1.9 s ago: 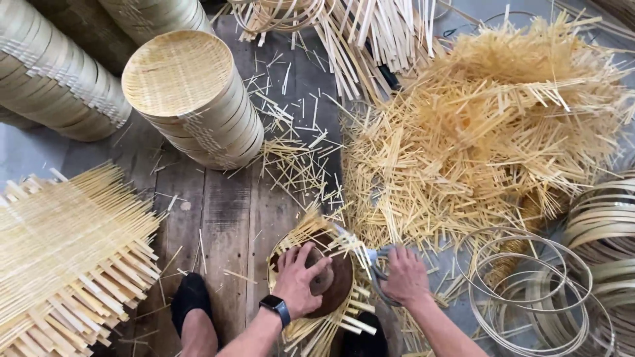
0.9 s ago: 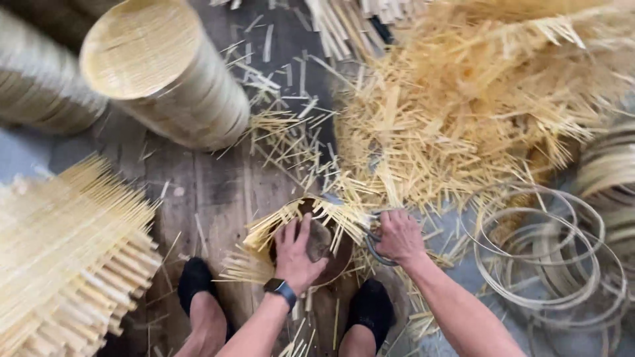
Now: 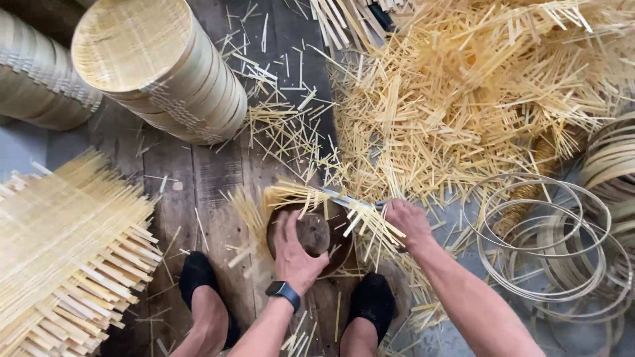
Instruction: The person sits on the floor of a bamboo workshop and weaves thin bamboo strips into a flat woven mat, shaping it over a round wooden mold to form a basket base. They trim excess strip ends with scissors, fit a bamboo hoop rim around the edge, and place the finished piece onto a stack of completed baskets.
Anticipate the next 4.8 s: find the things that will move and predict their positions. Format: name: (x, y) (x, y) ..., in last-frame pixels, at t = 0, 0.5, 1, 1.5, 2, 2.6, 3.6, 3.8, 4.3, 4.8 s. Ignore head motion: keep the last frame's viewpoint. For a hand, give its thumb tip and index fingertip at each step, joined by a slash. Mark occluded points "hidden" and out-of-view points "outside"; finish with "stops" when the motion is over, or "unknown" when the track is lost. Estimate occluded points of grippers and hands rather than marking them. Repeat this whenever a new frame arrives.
metal scissors with grey handles: (367, 209) (374, 214) (366, 209) (371, 212) (372, 215) (360, 214) (430, 181) (409, 217) stops
round wooden mold with knob: (312, 235) (312, 232) (314, 235) (312, 236) (308, 234) (309, 241) (304, 249) (305, 246) stops
shallow round woven bamboo basket: (310, 234) (311, 231) (312, 235) (311, 236) (306, 235) (308, 241) (304, 250) (305, 246) stops
left hand: (328, 253)/(296, 211) (324, 251)/(292, 206) (330, 252)/(305, 206) (330, 256)/(315, 206) (328, 256)/(311, 209) (310, 269)/(328, 229) (294, 212)/(280, 198) (304, 200)/(297, 195) (326, 206)/(321, 203) (273, 231)/(270, 229)
right hand: (392, 214)/(391, 204) (392, 222)/(389, 204) (381, 233)/(384, 207) (389, 230)/(393, 223) (385, 225)/(389, 210) (374, 228)/(380, 208) (421, 186)/(444, 187) (402, 231)/(421, 217) (346, 243)/(352, 245) (346, 249)/(349, 250)

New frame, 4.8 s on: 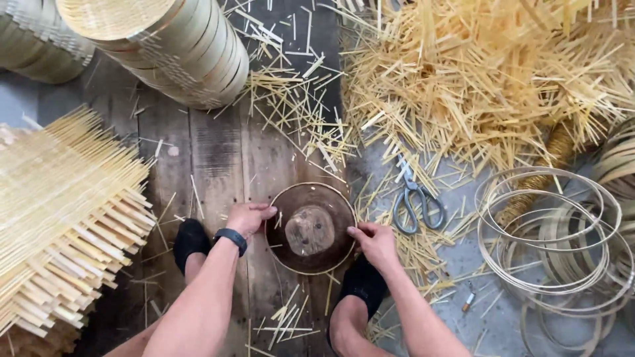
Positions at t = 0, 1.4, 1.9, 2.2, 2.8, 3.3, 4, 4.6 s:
round wooden mold with knob: (311, 229) (343, 231) (391, 233) (370, 242) (364, 249) (361, 251) (298, 220) (300, 212)
shallow round woven bamboo basket: (311, 229) (299, 220) (274, 219) (280, 159) outside outside (102, 2) (102, 2)
woven bamboo mat: (52, 193) (52, 193) (52, 193) (52, 193) (52, 193) (52, 193) (52, 193) outside
left hand: (274, 210)/(272, 207) (273, 210)/(281, 205) (324, 234)/(308, 205) (266, 209)/(279, 197) (100, 37)/(121, 27) (107, 48)/(128, 42) (227, 214)/(222, 197) (92, 224)/(114, 208)
right hand: (349, 230)/(352, 231) (350, 240)/(349, 206) (417, 241)/(406, 223) (393, 250)/(384, 224) (389, 254)/(383, 229) (380, 257)/(378, 229) (334, 229)/(328, 229) (334, 237)/(330, 245)

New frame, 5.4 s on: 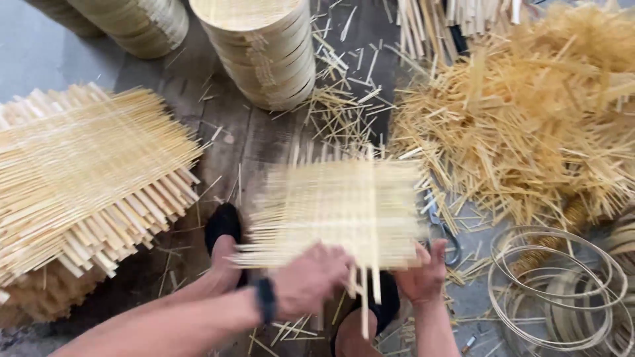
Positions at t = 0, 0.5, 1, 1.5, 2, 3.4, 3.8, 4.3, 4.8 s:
thin bamboo hoop: hidden hidden hidden (568, 281) (564, 286) (350, 206) (338, 213) stops
left hand: (335, 281)/(345, 275) (311, 236)/(299, 206) (326, 255)/(351, 232) (327, 267)/(354, 229) (331, 272)/(351, 226) (295, 179)/(307, 190) (295, 202)/(291, 194) (297, 202)/(289, 197) (295, 209)/(289, 204)
right hand: (441, 235)/(392, 230) (386, 246)/(382, 236) (416, 241)/(420, 235) (542, 277)/(537, 275) (548, 274)/(555, 270) (423, 192)/(407, 202) (381, 218)/(389, 209) stops

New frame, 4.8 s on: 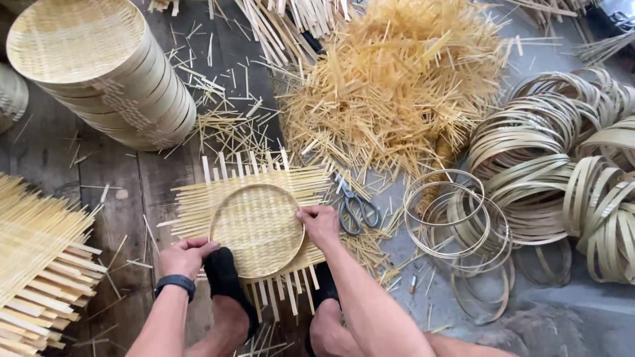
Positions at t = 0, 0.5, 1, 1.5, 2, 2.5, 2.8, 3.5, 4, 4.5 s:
metal scissors with grey handles: (353, 204) (353, 204) (353, 204) (353, 204) (353, 204) (353, 204) (353, 204) (353, 204) (359, 214) (372, 214)
round wooden mold with knob: hidden hidden hidden hidden hidden hidden hidden (263, 193) (273, 209) (278, 223)
woven bamboo mat: (256, 226) (256, 226) (262, 223) (274, 223) (270, 238) (267, 237) (270, 237) (273, 197) (276, 206) (282, 225)
thin bamboo hoop: (257, 231) (256, 234) (264, 232) (271, 235) (269, 246) (268, 243) (271, 239) (271, 200) (273, 211) (276, 225)
left hand: (214, 244)/(207, 242) (212, 237)/(209, 239) (251, 205)/(244, 190) (262, 202)/(260, 193) (258, 208)/(257, 201) (259, 198)/(262, 194) (262, 188)/(260, 192) (262, 244)/(276, 225) (292, 224)/(268, 192) (284, 256)/(294, 203)
right hand: (298, 214)/(302, 211) (301, 216)/(305, 212) (247, 282)/(250, 226) (250, 280)/(248, 242) (247, 296)/(242, 255) (278, 206)/(276, 194) (283, 195)/(284, 203) (376, 225)/(376, 221) (362, 236)/(365, 231) (358, 226)/(360, 229)

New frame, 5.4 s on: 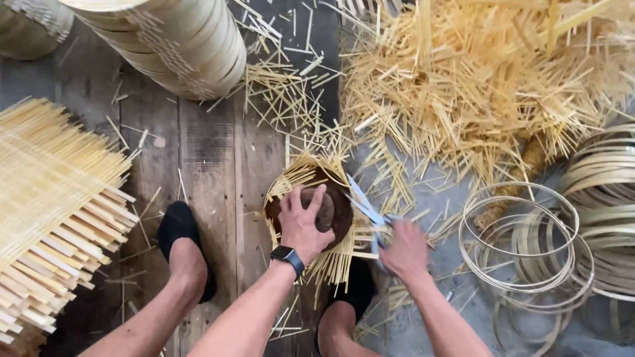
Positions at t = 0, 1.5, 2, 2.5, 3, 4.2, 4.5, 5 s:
metal scissors with grey handles: (378, 222) (373, 188) (376, 204) (382, 202) (379, 192) (378, 201) (377, 197) (365, 195)
left hand: (329, 231)/(323, 188) (337, 214)/(283, 156) (335, 236)/(321, 185) (336, 236)/(328, 194) (325, 238)/(329, 200) (330, 230)/(316, 181) (336, 227)/(313, 179) (317, 242)/(333, 198)
right hand: (378, 240)/(394, 222) (391, 199)/(394, 194) (388, 211)/(395, 202) (396, 213)/(399, 203) (387, 211)/(397, 195) (380, 210)/(395, 208) (387, 209)/(390, 202) (383, 204)/(387, 185)

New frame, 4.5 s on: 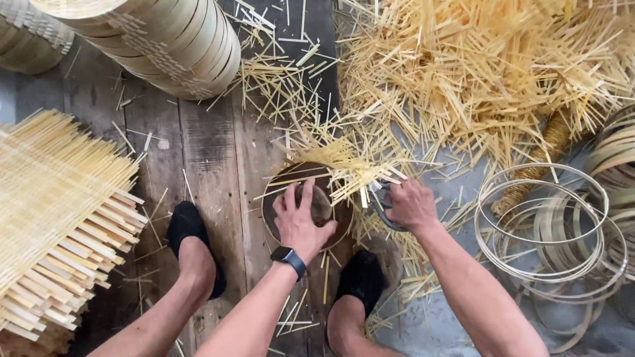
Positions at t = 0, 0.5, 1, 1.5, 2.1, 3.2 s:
metal scissors with grey handles: (379, 193) (366, 192) (362, 196) (362, 195) (429, 183) (429, 183)
round wooden mold with knob: (309, 206) (309, 215) (305, 216) (301, 219) (313, 226) (312, 231)
woven bamboo mat: (309, 206) (309, 215) (305, 216) (301, 219) (313, 226) (312, 231)
thin bamboo hoop: (308, 207) (309, 215) (305, 216) (301, 219) (313, 226) (312, 230)
left hand: (333, 227)/(308, 178) (315, 242)/(329, 197) (316, 243)/(328, 203) (299, 248)/(326, 219) (309, 180)/(292, 167) (275, 217)/(269, 213)
right hand: (390, 205)/(394, 197) (386, 200)/(390, 180) (388, 195)/(379, 179) (386, 203)/(388, 192) (389, 217)/(395, 213) (359, 229)/(359, 219)

